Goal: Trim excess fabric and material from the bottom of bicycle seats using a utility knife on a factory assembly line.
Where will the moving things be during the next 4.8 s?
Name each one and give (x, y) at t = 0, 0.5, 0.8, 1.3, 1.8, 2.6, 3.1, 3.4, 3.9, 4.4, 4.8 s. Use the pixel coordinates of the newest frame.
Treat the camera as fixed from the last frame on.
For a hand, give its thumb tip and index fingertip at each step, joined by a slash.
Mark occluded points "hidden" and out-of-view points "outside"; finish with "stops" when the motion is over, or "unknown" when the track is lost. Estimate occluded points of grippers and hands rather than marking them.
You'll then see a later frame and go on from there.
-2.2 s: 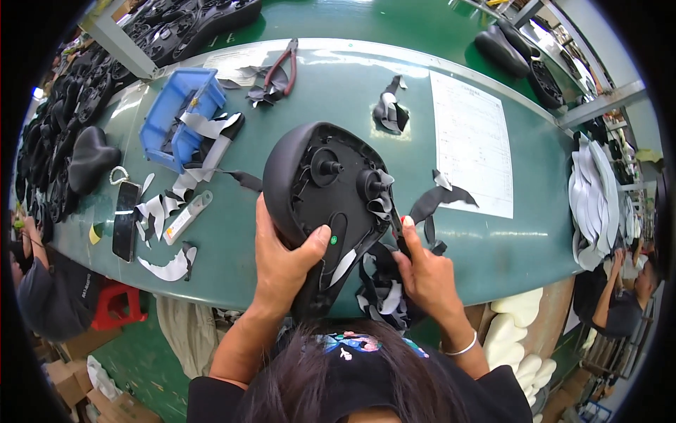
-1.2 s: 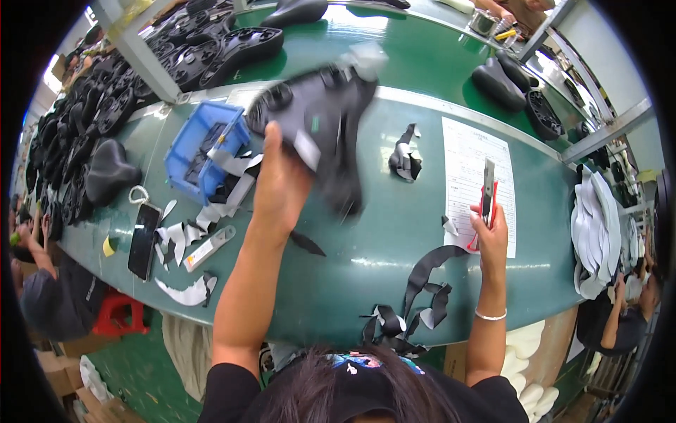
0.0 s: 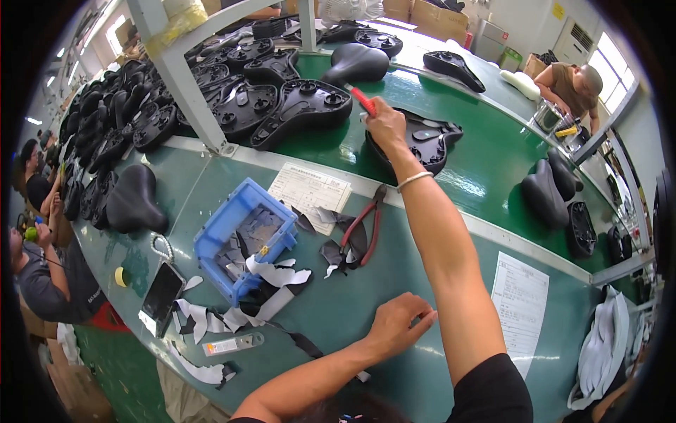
red utility knife: (362, 102) (490, 251) (538, 214) (417, 336) (451, 385) (434, 409) (410, 371) (428, 402) outside (422, 410) (403, 407)
black bicycle seat: (414, 143) (393, 162) stops
black bicycle seat: (544, 196) (544, 196) (544, 196) (439, 259) (346, 371) (335, 396) (345, 406) (350, 404) (352, 418) (327, 404) (331, 407)
curved gray-white fabric strip: (441, 196) (470, 270) (388, 378) (388, 378) hidden hidden hidden hidden hidden hidden hidden
left hand: (432, 311)/(422, 313) (414, 280)/(407, 270) (428, 299)/(423, 296) (395, 265)/(404, 253) (347, 335)/(353, 314) (313, 369)/(314, 349) (378, 390)/(373, 374) (385, 395)/(367, 396) (353, 388)/(348, 401) (378, 385)/(366, 382) (374, 390)/(360, 386)
right hand: (365, 116)/(371, 102) (480, 248)/(484, 239) (532, 207)/(537, 199) (441, 329)/(442, 317) (443, 394)/(459, 367) (409, 416)/(437, 395) (397, 388)/(416, 359) (426, 412)/(431, 392) outside (414, 419)/(420, 399) outside/(413, 402)

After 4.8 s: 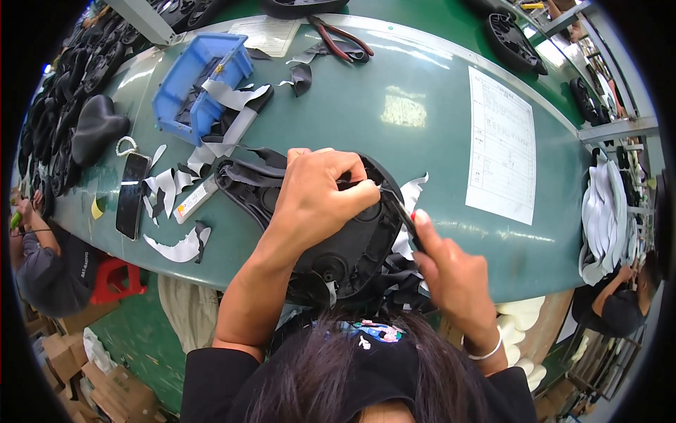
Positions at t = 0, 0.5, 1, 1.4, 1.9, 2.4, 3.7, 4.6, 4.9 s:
red utility knife: (410, 226) (408, 226) (421, 204) (450, 244) (423, 183) (428, 196) (445, 191) (419, 171) (453, 159)
black bicycle seat: (322, 233) (327, 227) (341, 211) (346, 226) (340, 219) (328, 201) (353, 187) (345, 195) (331, 187)
left hand: (367, 192)/(351, 194) (345, 156)/(337, 179) (336, 156)/(322, 137) (327, 174)/(316, 159) (309, 178)/(299, 156) (374, 173)/(364, 173) (345, 231)/(337, 201) (347, 246)/(335, 219) (330, 222)/(338, 213)
right hand: (426, 257)/(421, 213) (417, 258)/(414, 219) (424, 236)/(422, 199) (433, 265)/(451, 222) (412, 207)/(412, 169) (431, 216)/(431, 176) (448, 225)/(441, 180) (406, 213)/(420, 163) (408, 192)/(428, 165)

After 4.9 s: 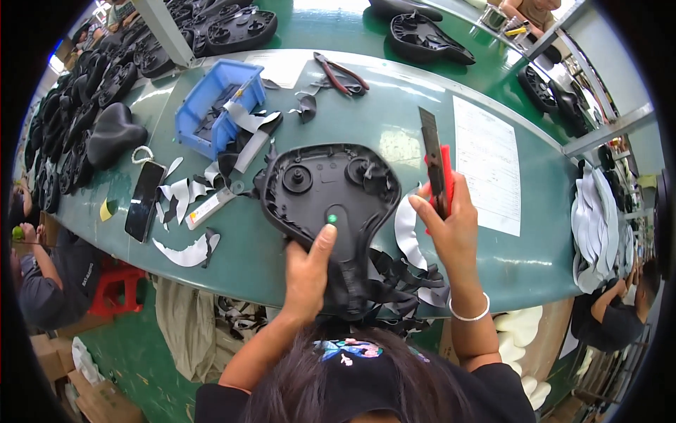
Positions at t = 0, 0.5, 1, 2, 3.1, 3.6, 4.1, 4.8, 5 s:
red utility knife: (437, 172) (437, 180) (407, 192) (406, 39) (361, 138) (320, 183) (299, 230) (264, 235) (276, 231)
black bicycle seat: (332, 208) (348, 226) (351, 226) outside stops
black bicycle seat: (426, 39) (426, 39) (426, 39) (389, 25) (497, 139) stops
red-handled cutting pliers: (339, 74) (339, 74) (339, 74) (339, 74) (339, 74) (352, 102) (351, 204) (324, 214) (247, 110)
left hand: (331, 230)/(338, 226) (375, 171)/(363, 156) (355, 137)/(347, 143) (347, 2)/(339, 7) (349, 110)/(366, 124) (325, 160)/(331, 182) (311, 226)/(312, 235) (276, 218)/(288, 227) (283, 216)/(293, 224)
right hand: (400, 202)/(417, 179) (438, 199)/(441, 167) (429, 224)/(414, 184) (392, 37)/(397, 40) (377, 115)/(368, 105) (360, 118)/(366, 110) (354, 230)/(360, 218) (327, 234)/(334, 247) (262, 136)/(277, 130)

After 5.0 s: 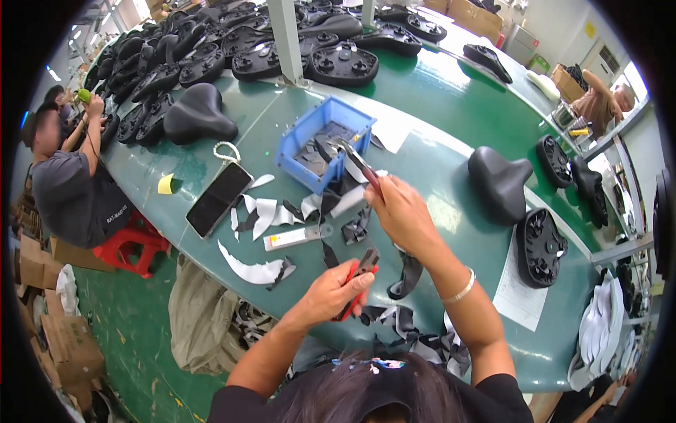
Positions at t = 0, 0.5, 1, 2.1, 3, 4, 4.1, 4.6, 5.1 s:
red utility knife: (357, 283) (454, 212) (540, 166) (462, 286) (475, 304) (447, 328) (456, 307) (455, 279) (476, 274)
black bicycle seat: (553, 162) (553, 162) (545, 154) (401, 266) (406, 300) (414, 297) (404, 289) (413, 272) (413, 264)
red-handled cutting pliers: (361, 166) (427, 190) stops
left hand: (371, 274)/(370, 281) (444, 203)/(452, 193) (444, 223)/(445, 210) (421, 221)/(410, 219) (416, 278)/(405, 252) (395, 235)/(407, 251) (444, 266)/(429, 254) (464, 235)/(461, 233) (413, 193)/(413, 204)
right hand: (367, 195)/(380, 193) (456, 210)/(454, 201) (535, 153)/(538, 156) (468, 306)/(469, 277) (473, 318)/(481, 293) (447, 351)/(458, 321) (459, 329)/(465, 300) (459, 303)/(463, 273) (488, 294)/(483, 265)

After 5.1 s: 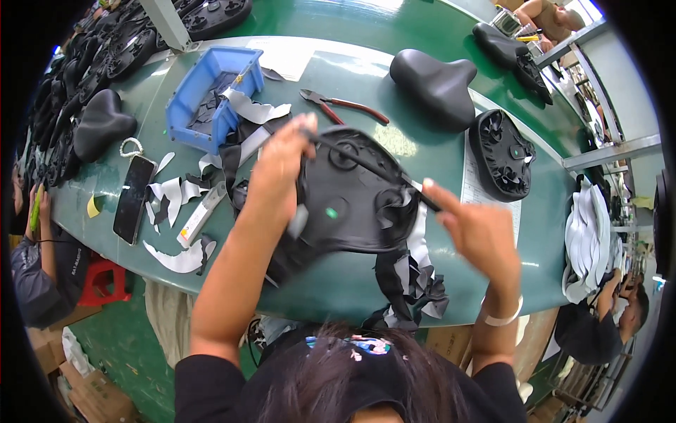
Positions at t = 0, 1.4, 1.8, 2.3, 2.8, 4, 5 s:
red utility knife: (425, 197) (457, 254) (524, 149) (480, 44) (493, 64) (391, 242) (442, 221)
black bicycle seat: (343, 201) (344, 265) (305, 36) stops
black bicycle seat: (499, 44) (499, 44) (499, 44) (466, 21) (456, 34) (310, 222) (344, 248)
left hand: (310, 118)/(318, 131) (322, 208)/(330, 201) (355, 250)/(365, 239) (362, 176)/(356, 170) (369, 160)/(364, 155) (298, 169)/(295, 167) (386, 216)/(360, 224)
right hand: (446, 219)/(431, 184) (454, 268)/(456, 244) (518, 150)/(519, 142) (475, 33)/(477, 38) (490, 53)/(488, 48) (406, 274)/(398, 237) (436, 243)/(449, 203)

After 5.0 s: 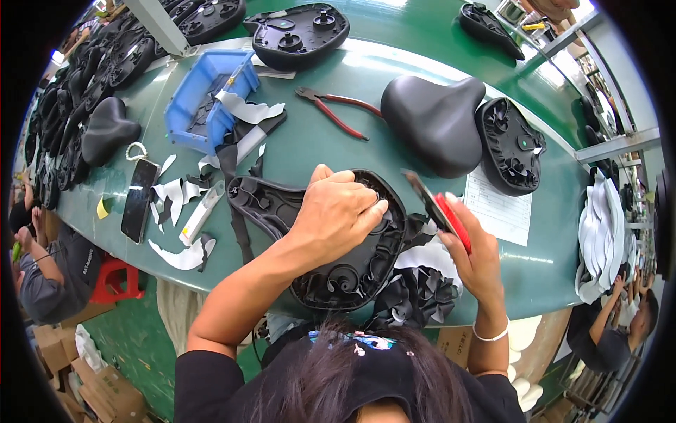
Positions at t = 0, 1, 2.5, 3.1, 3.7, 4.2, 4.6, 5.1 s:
red utility knife: (443, 214) (421, 223) (480, 261) (475, 21) (469, 44) (442, 207) (415, 237) (391, 207)
black bicycle seat: (336, 241) (335, 208) (345, 250) outside outside hidden hidden hidden
black bicycle seat: (490, 30) (490, 30) (490, 30) (490, 30) (393, 8) (330, 201) (334, 213) (324, 246)
left hand: (383, 209)/(356, 217) (322, 121)/(324, 152) (342, 198)/(333, 184) (375, 140)/(370, 147) (329, 100)/(362, 117) (310, 155)/(320, 146) (322, 157)/(323, 158) (288, 202)/(293, 181)
right hand: (437, 237)/(449, 195) (443, 251)/(428, 216) (474, 269)/(477, 248) (460, 13)/(464, 17) (457, 41)/(453, 42) (437, 235)/(443, 194) (435, 263)/(416, 232) (396, 218)/(417, 169)

